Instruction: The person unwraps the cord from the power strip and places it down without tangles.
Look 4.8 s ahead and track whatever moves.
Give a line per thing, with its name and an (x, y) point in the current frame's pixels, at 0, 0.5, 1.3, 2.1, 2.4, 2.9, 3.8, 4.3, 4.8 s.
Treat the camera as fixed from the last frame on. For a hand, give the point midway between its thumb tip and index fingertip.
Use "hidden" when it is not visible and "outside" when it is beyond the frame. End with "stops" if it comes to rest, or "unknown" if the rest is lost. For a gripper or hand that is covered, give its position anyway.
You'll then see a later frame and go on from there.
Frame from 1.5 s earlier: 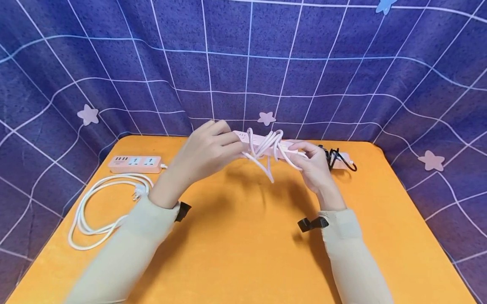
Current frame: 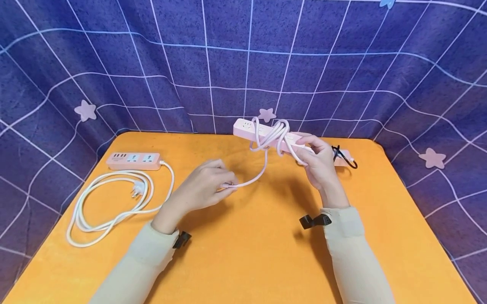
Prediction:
left hand: (231, 188) (230, 193) (226, 180) (220, 162) (219, 159) (218, 151) (213, 137) (211, 126) (210, 123)

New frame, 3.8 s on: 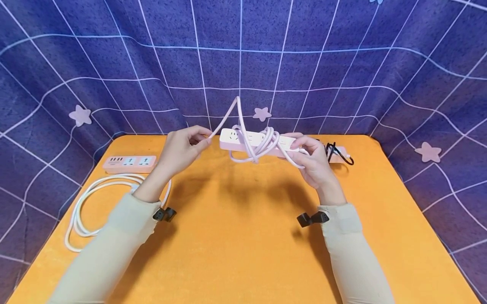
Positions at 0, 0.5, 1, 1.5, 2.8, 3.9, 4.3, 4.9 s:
left hand: (207, 137) (204, 127) (203, 124) (202, 125) (187, 198) (180, 206) (190, 206) (240, 189)

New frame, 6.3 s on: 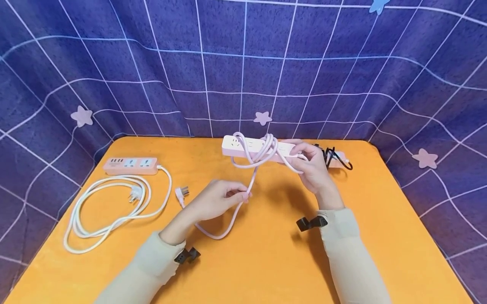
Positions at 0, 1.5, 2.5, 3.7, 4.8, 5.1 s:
left hand: (245, 197) (239, 192) (224, 161) (223, 118) (221, 134) (214, 145)

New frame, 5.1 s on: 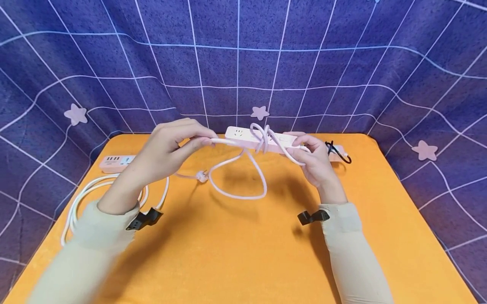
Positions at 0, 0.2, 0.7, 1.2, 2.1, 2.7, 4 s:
left hand: (208, 141) (202, 152) (190, 182) (189, 218) (180, 256) (181, 251) (224, 157)

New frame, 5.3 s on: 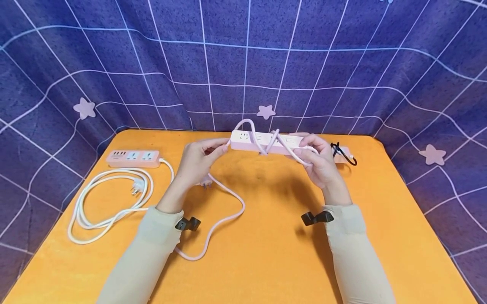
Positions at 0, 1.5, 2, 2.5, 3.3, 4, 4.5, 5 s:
left hand: (223, 144) (211, 135) (214, 149) (216, 164) (214, 190) (207, 205) (210, 210) (217, 206)

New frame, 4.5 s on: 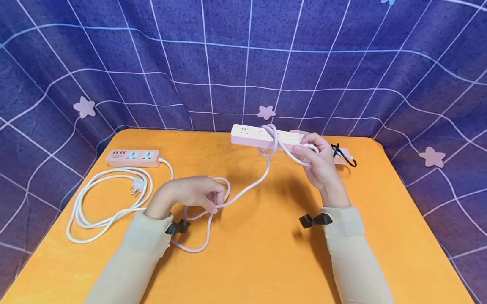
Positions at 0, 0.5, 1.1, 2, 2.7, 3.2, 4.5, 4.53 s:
lilac power strip with cord: (272, 139) (272, 139) (270, 141) (269, 143) (268, 145) stops
left hand: (210, 210) (217, 206) (238, 172) (247, 187) (245, 179) (236, 166) (214, 139) (214, 139)

